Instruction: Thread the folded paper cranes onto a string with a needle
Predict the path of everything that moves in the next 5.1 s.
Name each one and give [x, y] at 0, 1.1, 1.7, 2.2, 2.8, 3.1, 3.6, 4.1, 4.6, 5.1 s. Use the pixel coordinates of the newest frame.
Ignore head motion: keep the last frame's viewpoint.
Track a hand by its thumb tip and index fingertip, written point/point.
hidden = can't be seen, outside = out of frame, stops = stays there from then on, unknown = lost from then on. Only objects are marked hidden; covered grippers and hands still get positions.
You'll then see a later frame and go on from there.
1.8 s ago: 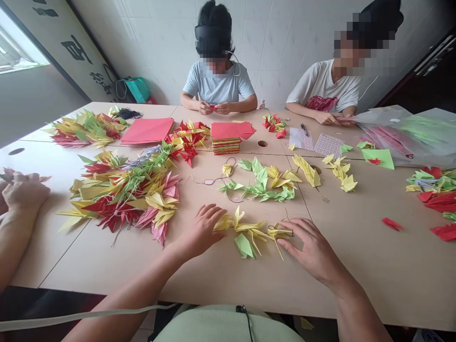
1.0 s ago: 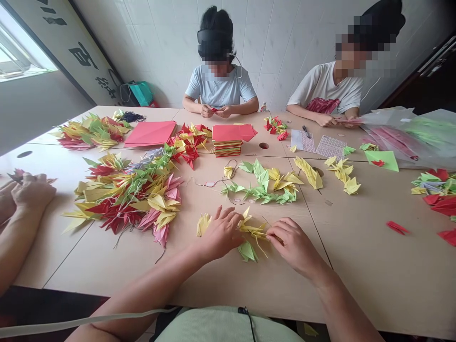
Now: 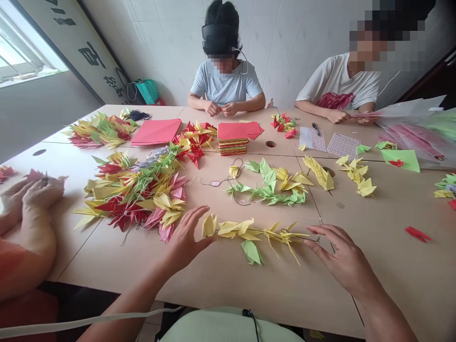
string of yellow paper cranes: [253, 234] [252, 235] [254, 235] [257, 233] [264, 230] [257, 229] [258, 231] [257, 232] [254, 231] [243, 228]
left hand: [212, 234]/[210, 209] [202, 230]/[207, 212] [213, 239]/[220, 233] [238, 246]/[242, 236] [279, 250]/[280, 229] [256, 232]/[257, 209] [217, 232]/[225, 216] [206, 225]/[212, 212] [202, 224]/[207, 211] [206, 222]/[207, 210]
right hand: [306, 240]/[306, 229] [293, 237]/[291, 237] [291, 237]/[289, 237] [291, 236]/[289, 236] [290, 235]/[289, 234] [290, 236]/[289, 234] [325, 228]/[320, 222] [335, 228]/[337, 221] [340, 228]/[348, 223] [353, 222]/[347, 219]

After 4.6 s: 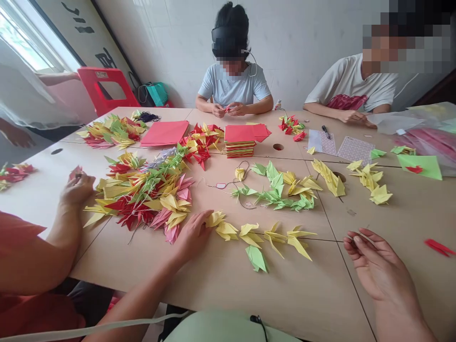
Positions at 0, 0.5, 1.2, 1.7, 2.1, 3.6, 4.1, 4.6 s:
string of yellow paper cranes: [259, 235] [247, 231] [229, 227] [252, 231] stops
thin metal needle: [363, 237] [363, 236] [312, 229] [337, 230] [323, 233] [351, 222] stops
left hand: [207, 226]/[212, 213] [211, 224]/[212, 212] [303, 252]/[296, 240] [250, 230]/[248, 231] [262, 247]/[262, 250] unknown
right hand: [351, 236]/[360, 231] [365, 231]/[358, 227] [304, 232]/[305, 234] [334, 236]/[336, 234] [328, 240]/[328, 237] unknown

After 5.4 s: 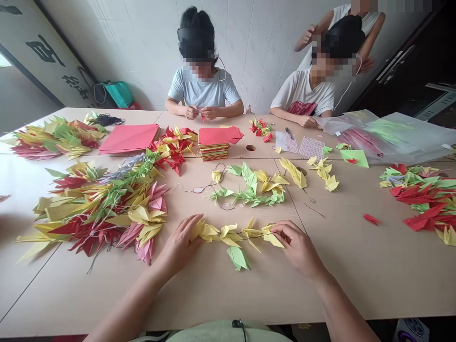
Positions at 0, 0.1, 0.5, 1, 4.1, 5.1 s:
left hand: [199, 237]/[203, 216] [196, 235]/[201, 215] [192, 232]/[197, 213] [191, 232]/[189, 213] unknown
right hand: [275, 232]/[272, 235] [278, 229]/[277, 231] [308, 222]/[303, 220] [279, 226]/[278, 229] [289, 216]/[286, 214] [283, 229]/[277, 220]

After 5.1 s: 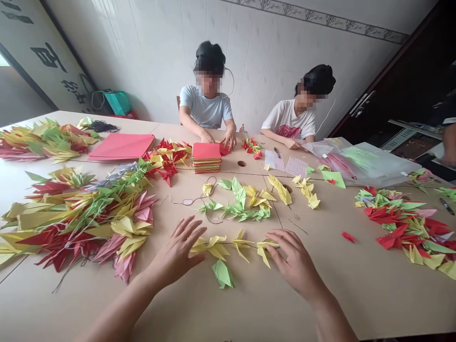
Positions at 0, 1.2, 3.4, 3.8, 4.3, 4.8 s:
left hand: [204, 252]/[207, 230] [215, 252]/[223, 238] unknown
right hand: [268, 245]/[263, 236] [241, 241]/[241, 238] [277, 246]/[273, 240] [274, 247]/[270, 241] stops

